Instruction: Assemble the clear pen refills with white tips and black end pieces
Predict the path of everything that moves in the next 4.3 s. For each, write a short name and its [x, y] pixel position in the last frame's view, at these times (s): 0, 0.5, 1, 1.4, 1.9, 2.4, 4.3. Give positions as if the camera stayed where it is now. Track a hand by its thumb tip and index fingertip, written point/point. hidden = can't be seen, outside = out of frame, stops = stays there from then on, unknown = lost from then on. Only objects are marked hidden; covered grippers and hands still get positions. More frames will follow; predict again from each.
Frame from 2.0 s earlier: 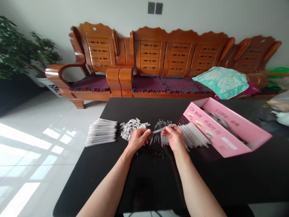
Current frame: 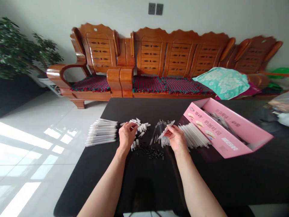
translucent pen barrel: [166, 130] [164, 134] [159, 140] [158, 140] [159, 142] [163, 142] hidden
white pen tip: hidden hidden [145, 128] [148, 131] [150, 133] [153, 133] hidden
left hand: [138, 126]/[138, 127] [145, 131]/[147, 129] [146, 127]/[145, 126] [148, 128]/[147, 127] [150, 130]/[148, 131] [153, 129]/[152, 129] [87, 126]/[84, 122]
right hand: [169, 127]/[169, 126] [165, 129]/[162, 128] [157, 136]/[153, 136] [155, 137]/[152, 138] [155, 137]/[153, 140] [159, 136]/[156, 138] [178, 130]/[179, 132]

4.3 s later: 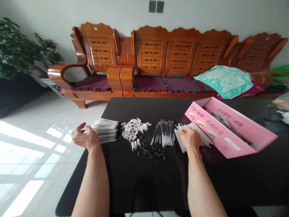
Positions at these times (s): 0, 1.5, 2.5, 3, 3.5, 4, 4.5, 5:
translucent pen barrel: hidden [171, 129] [182, 125] [172, 127] [168, 128] stops
thin pen refill: [154, 136] [155, 129] [161, 132] hidden hidden hidden hidden hidden
left hand: [87, 126]/[85, 121] [148, 137]/[148, 139] [149, 136]/[150, 139] [154, 137]/[154, 137] [144, 128]/[144, 129] [143, 137]/[143, 137] [156, 135]/[154, 134] [159, 137]/[155, 137]
right hand: [179, 130]/[180, 132] [174, 125]/[173, 126] [186, 123]/[185, 125] [176, 124]/[176, 125] [172, 125]/[172, 127] [171, 126]/[171, 127] stops

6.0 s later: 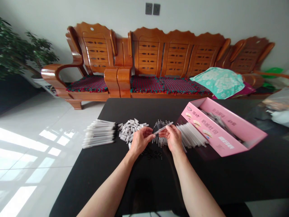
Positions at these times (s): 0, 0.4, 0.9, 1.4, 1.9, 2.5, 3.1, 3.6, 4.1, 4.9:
translucent pen barrel: [163, 128] [163, 128] [163, 128] [163, 128] [163, 128] [163, 128] [162, 128] [164, 129] [163, 131] [158, 141]
white pen tip: hidden hidden hidden hidden hidden hidden hidden hidden [136, 130] [143, 129]
left hand: [155, 134]/[153, 134] [155, 136]/[152, 137] [154, 135]/[152, 136] [155, 135]/[152, 133] [154, 134]/[153, 135] [154, 135]/[152, 140] [155, 139]/[153, 141] [134, 129]/[133, 130] [137, 131]/[137, 129] [143, 127]/[142, 128]
right hand: [166, 125]/[167, 127] [166, 126]/[167, 127] [166, 125]/[167, 127] [166, 125]/[167, 127] [166, 125]/[167, 127] [165, 126]/[166, 127] [165, 126]/[166, 128] [167, 126]/[168, 127] [166, 127]/[165, 128] [155, 137]/[153, 139]

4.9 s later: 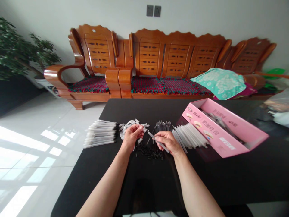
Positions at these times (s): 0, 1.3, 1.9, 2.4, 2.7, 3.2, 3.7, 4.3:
translucent pen barrel: [158, 142] [162, 132] [164, 132] [123, 118] [102, 126] hidden hidden hidden
white pen tip: [144, 129] [153, 133] [155, 134] hidden hidden hidden hidden hidden
left hand: [144, 127]/[143, 129] [153, 134]/[151, 135] [157, 134]/[154, 135] [108, 120]/[111, 118] [86, 126]/[91, 124] [84, 126]/[91, 123] [86, 129]/[90, 125] [83, 135]/[85, 128]
right hand: [156, 137]/[154, 139] [162, 130]/[160, 130] [162, 130]/[161, 131] [166, 127]/[162, 125] stops

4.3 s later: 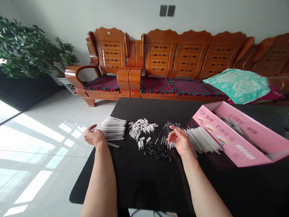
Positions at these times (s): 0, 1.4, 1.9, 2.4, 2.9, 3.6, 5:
translucent pen barrel: hidden hidden hidden hidden [179, 130] [182, 128] [173, 131]
thin pen refill: [159, 136] [159, 136] [159, 136] [159, 136] [160, 135] [158, 123] hidden
left hand: [97, 130]/[98, 124] [114, 142]/[114, 138] [151, 130]/[153, 128] [155, 135]/[155, 136] [155, 137]/[156, 137] [153, 132]/[153, 134] [165, 140]/[164, 136]
right hand: [175, 129]/[171, 127] [183, 127]/[180, 126] [186, 135]/[187, 138] [185, 139]/[185, 141] [180, 128]/[179, 130] [182, 128]/[183, 128] [174, 131]/[174, 131]

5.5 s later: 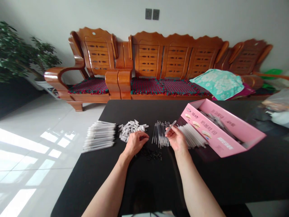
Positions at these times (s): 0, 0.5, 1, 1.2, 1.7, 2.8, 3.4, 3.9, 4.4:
translucent pen barrel: [171, 127] [171, 127] [169, 127] [169, 128] [163, 130] stops
left hand: [147, 139]/[149, 139] [149, 148]/[151, 149] [150, 136]/[154, 135] [151, 134]/[152, 134] [152, 135]/[151, 135] stops
right hand: [172, 127]/[171, 126] [172, 127]/[171, 126] [169, 128]/[169, 127] [169, 129]/[170, 128] [165, 130]/[165, 128] [163, 130]/[165, 129] stops

